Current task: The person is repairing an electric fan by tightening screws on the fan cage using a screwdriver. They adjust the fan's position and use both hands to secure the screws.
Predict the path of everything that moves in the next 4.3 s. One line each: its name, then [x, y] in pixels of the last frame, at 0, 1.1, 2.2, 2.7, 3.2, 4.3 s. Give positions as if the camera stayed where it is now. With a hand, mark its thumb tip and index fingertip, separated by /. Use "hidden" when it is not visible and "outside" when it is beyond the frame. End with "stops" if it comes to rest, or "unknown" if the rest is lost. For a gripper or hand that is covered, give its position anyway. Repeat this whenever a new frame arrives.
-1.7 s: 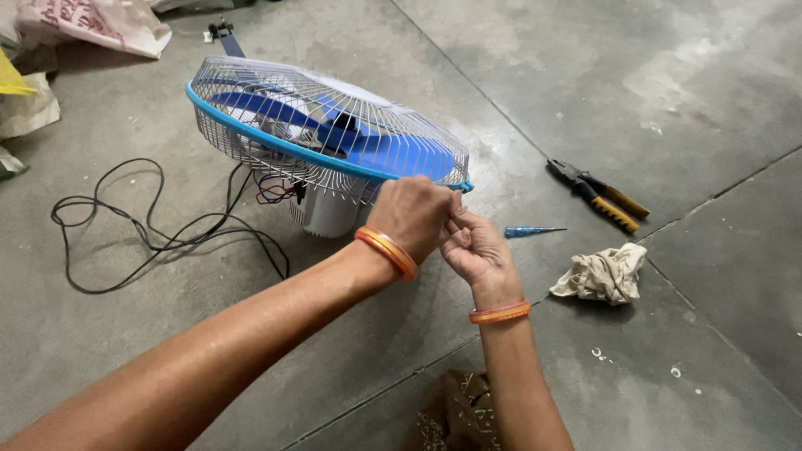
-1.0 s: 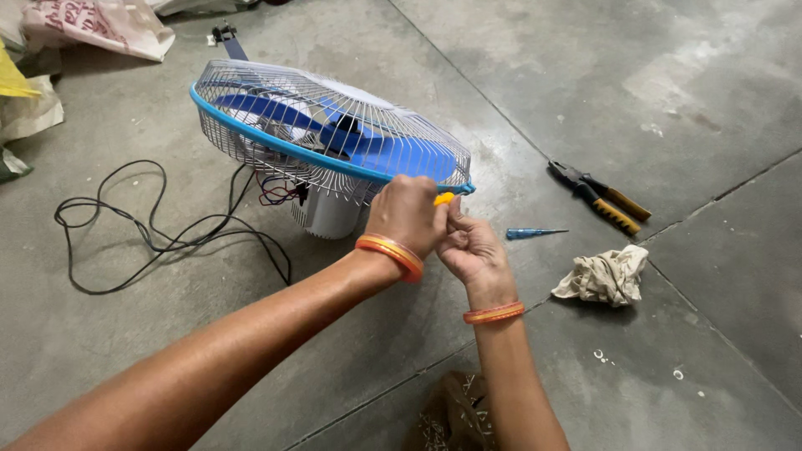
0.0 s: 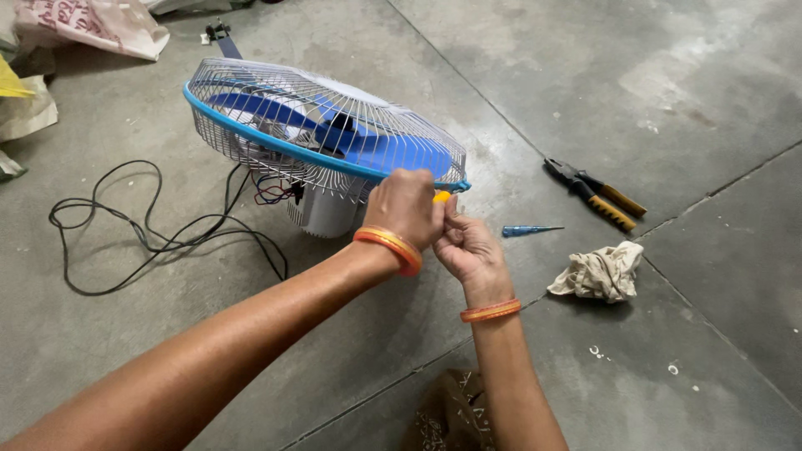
left hand: [446, 201]/[424, 202] [441, 203]/[431, 200] [442, 206]/[436, 205] [440, 203]/[421, 201] [438, 217]/[441, 197] [452, 210]/[416, 205]

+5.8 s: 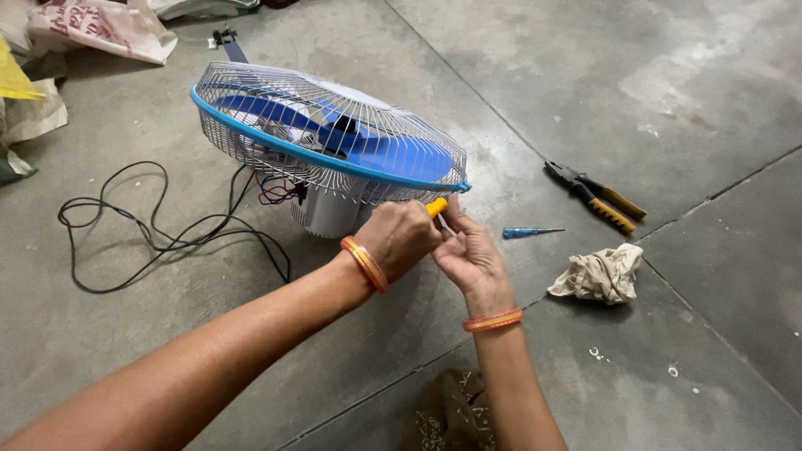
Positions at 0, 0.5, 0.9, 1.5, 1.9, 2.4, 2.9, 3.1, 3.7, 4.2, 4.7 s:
electric fan with blue blades and wire cage: [332, 143] [328, 137] [324, 139] [325, 142] [337, 153] [329, 138] [332, 144] [329, 152] [303, 152] [291, 168] [287, 169]
yellow-handled screwdriver: [437, 207] [452, 227] [457, 228] [458, 235] [425, 246] [415, 263] [401, 288] stops
left hand: [418, 228]/[410, 228] [397, 178]/[397, 169] [403, 183]/[397, 173] [409, 193]/[382, 137] [380, 216]/[387, 124] [298, 143]/[308, 86] [299, 157]/[309, 116] [289, 164]/[287, 119] [244, 163]/[211, 137] [175, 177]/[173, 212] [161, 187]/[164, 210]
right hand: [457, 205]/[449, 205] [467, 206]/[452, 203] [470, 210]/[451, 206] [469, 212]/[448, 210] [457, 202]/[497, 193] [336, 188]/[361, 108] [335, 220]/[359, 139] [335, 246]/[338, 156] [289, 217]/[301, 162] [401, 141]/[411, 152] [403, 132]/[401, 160]

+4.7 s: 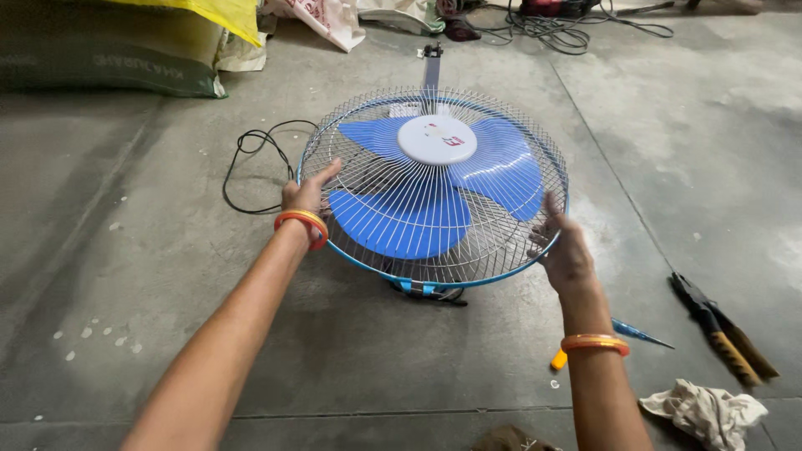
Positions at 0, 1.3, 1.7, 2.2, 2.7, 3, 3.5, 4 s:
electric fan with blue blades and wire cage: [434, 185] [429, 198] [435, 197] [433, 203] [428, 200] [429, 194] [431, 198] [425, 195]
left hand: [338, 162]/[324, 180] [336, 164]/[309, 181] [315, 166]/[310, 187] [307, 174]/[302, 190] [286, 203]/[303, 200] [287, 199]/[300, 201] [379, 185]/[353, 155] [432, 189]/[428, 151]
right hand: [557, 195]/[532, 217] [562, 196]/[549, 200] [572, 198]/[555, 212] [577, 217]/[556, 226] [572, 257]/[541, 235] [564, 264]/[532, 248] [579, 237]/[563, 231] [582, 251]/[558, 256]

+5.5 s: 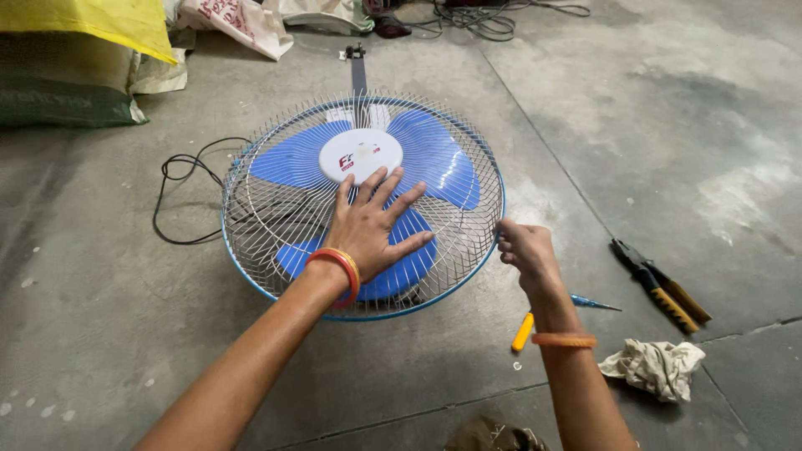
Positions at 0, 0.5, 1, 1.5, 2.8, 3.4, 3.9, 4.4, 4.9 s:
left hand: [430, 238]/[422, 186] [435, 240]/[424, 188] [435, 241]/[421, 192] [441, 225]/[417, 187] [478, 251]/[449, 180] [474, 259]/[465, 184] stops
right hand: [500, 221]/[498, 233] [539, 198]/[528, 193] [610, 219]/[598, 218] [519, 232]/[497, 214] [570, 212]/[526, 212] [568, 207]/[549, 204] [557, 199]/[548, 199] [539, 207]/[507, 192] [500, 227]/[501, 207]

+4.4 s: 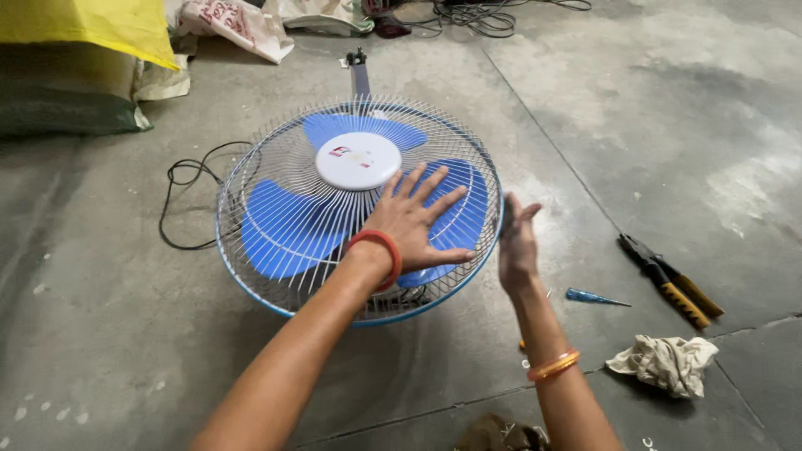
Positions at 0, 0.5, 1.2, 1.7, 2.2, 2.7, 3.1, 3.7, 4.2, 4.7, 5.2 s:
electric fan with blue blades and wire cage: [360, 205] [355, 208] [354, 210] [351, 211] [352, 210] [350, 208] [364, 203] [366, 212] [358, 214] [361, 222] [373, 231]
blue tester screwdriver: [594, 298] [594, 298] [594, 298] [594, 298] [594, 298] [559, 277] [563, 291] stops
left hand: [469, 261]/[462, 186] [473, 256]/[461, 185] [487, 267]/[472, 193] [489, 264]/[472, 190] [491, 252]/[471, 183] [485, 245]/[466, 175] [445, 267]/[442, 216] [442, 265]/[442, 205] [395, 208]/[375, 172] [423, 251]/[419, 194] [409, 285]/[452, 242]
right hand: [537, 205]/[504, 189] [497, 226]/[498, 205] [503, 247]/[496, 247] [506, 245]/[498, 250] [560, 292]/[574, 282] [538, 260]/[540, 261] [536, 196]/[511, 198] [498, 183]/[498, 180] [490, 232]/[493, 251] [494, 183]/[493, 169] [514, 279]/[505, 280]

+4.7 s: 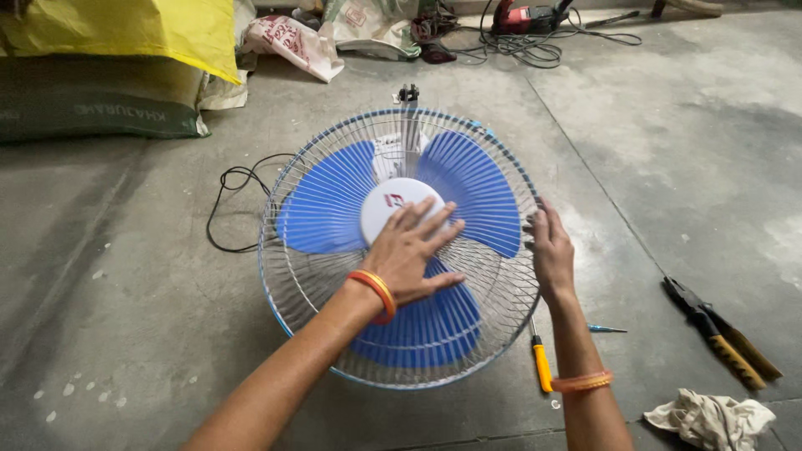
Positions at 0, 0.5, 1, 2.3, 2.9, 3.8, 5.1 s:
electric fan with blue blades and wire cage: [401, 244] [411, 253] [401, 249] [421, 256] [422, 256] [419, 257] [415, 257]
blue tester screwdriver: [600, 328] [600, 328] [600, 328] [586, 280] [569, 211] [550, 204] [550, 198]
left hand: [463, 279]/[461, 221] [445, 311]/[492, 272] [429, 305]/[456, 248] [510, 268]/[511, 212] [510, 269]/[510, 212] [507, 276]/[507, 211] [504, 275]/[504, 209]
right hand: [538, 214]/[537, 200] [552, 315]/[542, 314] [545, 260]/[536, 250] [583, 293]/[593, 285] [563, 217]/[563, 209] [557, 198]/[542, 214] [550, 194]/[545, 201]

